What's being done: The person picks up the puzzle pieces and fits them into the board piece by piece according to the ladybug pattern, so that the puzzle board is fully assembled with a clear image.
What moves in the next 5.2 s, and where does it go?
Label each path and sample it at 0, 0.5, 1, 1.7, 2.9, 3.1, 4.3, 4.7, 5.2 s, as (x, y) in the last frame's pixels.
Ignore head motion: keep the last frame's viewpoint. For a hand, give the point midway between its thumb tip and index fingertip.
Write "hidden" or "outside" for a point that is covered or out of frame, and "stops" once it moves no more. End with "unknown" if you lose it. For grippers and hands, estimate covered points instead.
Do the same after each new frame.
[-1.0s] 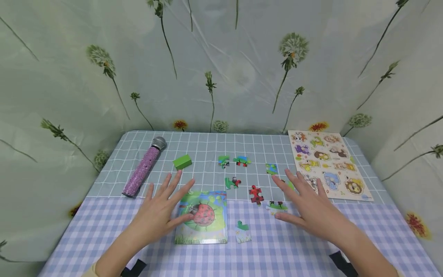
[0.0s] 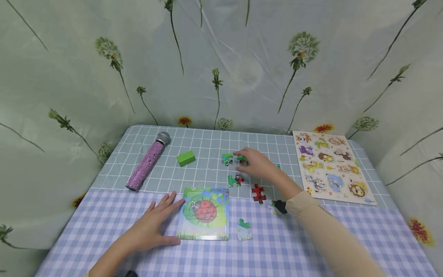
green corner puzzle piece with ladybug face: (227, 158) (227, 159) (226, 159) (226, 161) (205, 193) (202, 196) (192, 196) stops
right hand: (232, 162) (226, 160) (226, 159) (226, 161) (205, 194) (203, 196) (193, 201) stops

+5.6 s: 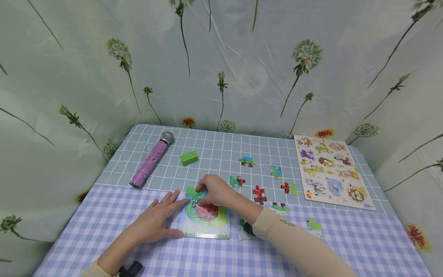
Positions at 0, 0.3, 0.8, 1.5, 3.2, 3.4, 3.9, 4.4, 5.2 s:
blue, green and red puzzle piece: (247, 161) (247, 161) (247, 161) (247, 161) (247, 161) (247, 161) (247, 160) (246, 161) (217, 187)
right hand: (194, 200) (194, 201) (205, 191) (233, 165) (247, 163) (247, 163) (247, 163) (246, 164) (217, 190)

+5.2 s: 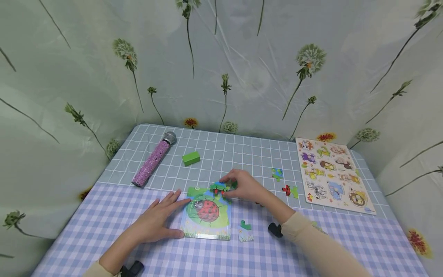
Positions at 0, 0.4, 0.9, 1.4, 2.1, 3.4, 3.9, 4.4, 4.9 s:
blue, green and red puzzle piece: (219, 188) (213, 197) stops
right hand: (219, 190) (211, 199) (207, 200) (208, 201) (207, 203) (258, 170) (271, 169) (273, 172) (274, 173)

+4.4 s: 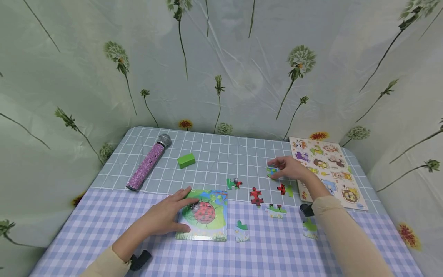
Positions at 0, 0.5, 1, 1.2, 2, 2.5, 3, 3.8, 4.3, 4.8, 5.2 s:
blue and green corner puzzle piece: (273, 172) (273, 172) (273, 172) (273, 172) (273, 173) (273, 173) (265, 175) (236, 192) (225, 198) (220, 201) (219, 200)
right hand: (268, 172) (269, 172) (269, 173) (269, 173) (271, 174) (271, 174) (264, 176) (236, 191) (224, 200) (218, 202) (217, 202)

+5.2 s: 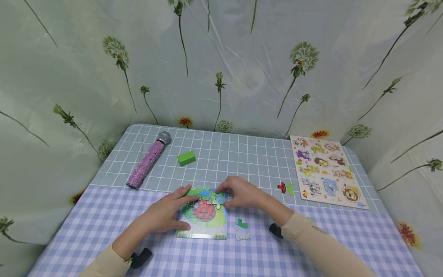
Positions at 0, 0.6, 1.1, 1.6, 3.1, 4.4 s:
left hand: (193, 214) (193, 214) (193, 214) (192, 214) (190, 210) (185, 208)
right hand: (218, 201) (217, 201) (216, 201) (225, 184) (232, 184) (232, 184)

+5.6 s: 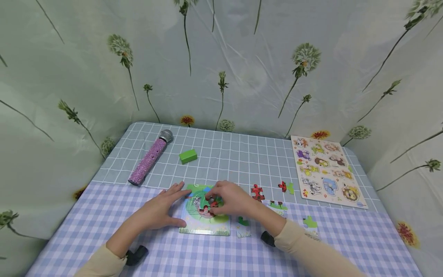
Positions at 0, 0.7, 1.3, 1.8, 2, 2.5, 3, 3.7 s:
green puzzle piece with red tab: (211, 203) (200, 206) (195, 207) stops
right hand: (206, 207) (195, 211) (192, 211) (192, 211) (192, 211) (191, 211) (194, 208) (229, 195)

